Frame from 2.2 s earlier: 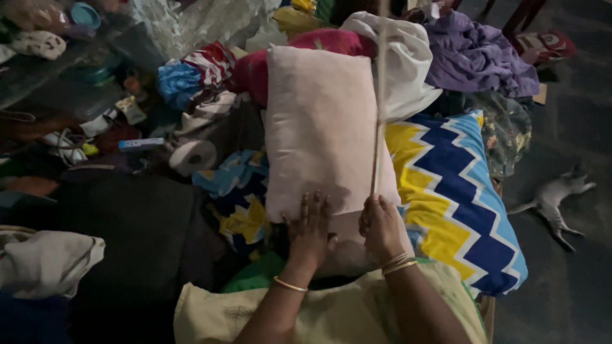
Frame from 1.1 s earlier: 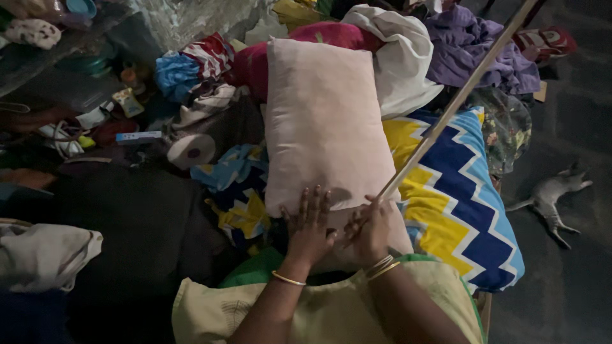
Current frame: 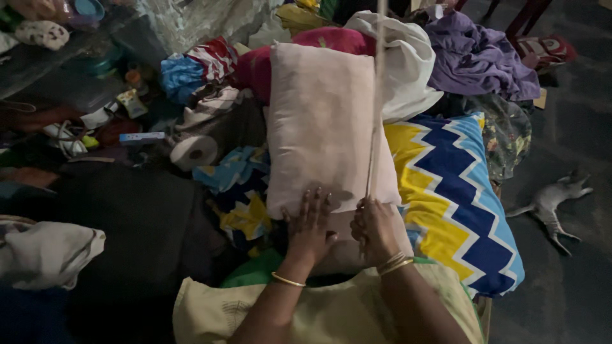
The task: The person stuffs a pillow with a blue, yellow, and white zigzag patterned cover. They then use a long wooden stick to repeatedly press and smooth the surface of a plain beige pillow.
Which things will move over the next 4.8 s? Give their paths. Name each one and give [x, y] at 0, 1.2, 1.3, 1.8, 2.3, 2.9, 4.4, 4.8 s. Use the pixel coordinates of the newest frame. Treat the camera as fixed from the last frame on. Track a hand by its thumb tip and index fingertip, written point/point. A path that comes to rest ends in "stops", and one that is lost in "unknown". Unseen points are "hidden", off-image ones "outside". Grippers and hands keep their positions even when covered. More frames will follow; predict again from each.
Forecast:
long wooden stick: [377, 107] [347, 120] [349, 117] [377, 104] [388, 103] [365, 105] [312, 105] [296, 118]
right hand: [370, 196]/[360, 205] [351, 202]/[344, 209] [354, 203]/[351, 211] [367, 200]/[356, 212] [368, 203]/[357, 214] [354, 213]/[343, 214] [341, 224]/[334, 226] [331, 215]/[323, 222]

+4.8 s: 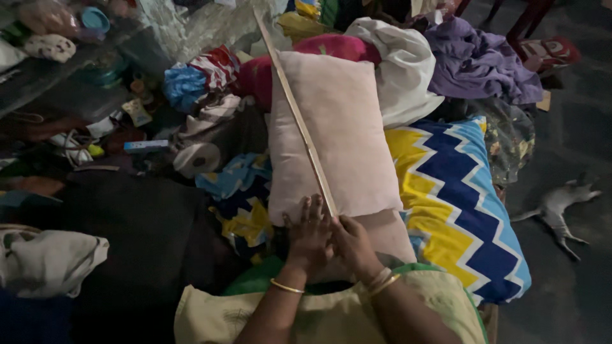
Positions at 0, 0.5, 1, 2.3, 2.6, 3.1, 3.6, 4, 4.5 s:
long wooden stick: [299, 122] [346, 110] [357, 103] [356, 107] [382, 103] [417, 101] [357, 109] [406, 104] [415, 100]
right hand: [334, 219]/[326, 225] [356, 208]/[350, 216] [365, 208]/[356, 211] [367, 202]/[357, 208] [371, 203]/[362, 209] [388, 202]/[370, 207] [365, 203]/[355, 216] [378, 201]/[365, 211] [383, 200]/[370, 211]

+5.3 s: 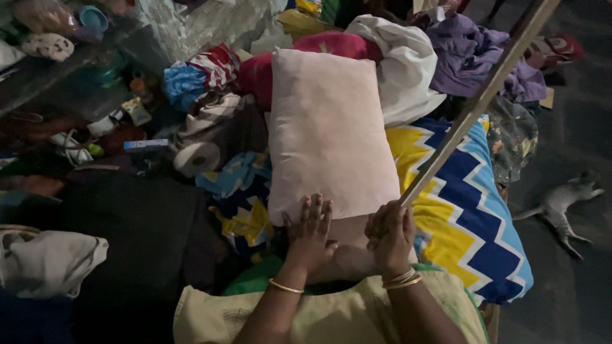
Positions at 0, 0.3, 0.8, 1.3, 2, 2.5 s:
long wooden stick: [478, 103] [367, 127] [444, 99] [386, 112] [385, 132] [454, 110]
right hand: [401, 203]/[386, 211] [365, 204]/[358, 215] [387, 200]/[376, 213] [376, 204]/[364, 213] [365, 209]/[359, 221] [370, 218]/[354, 224]

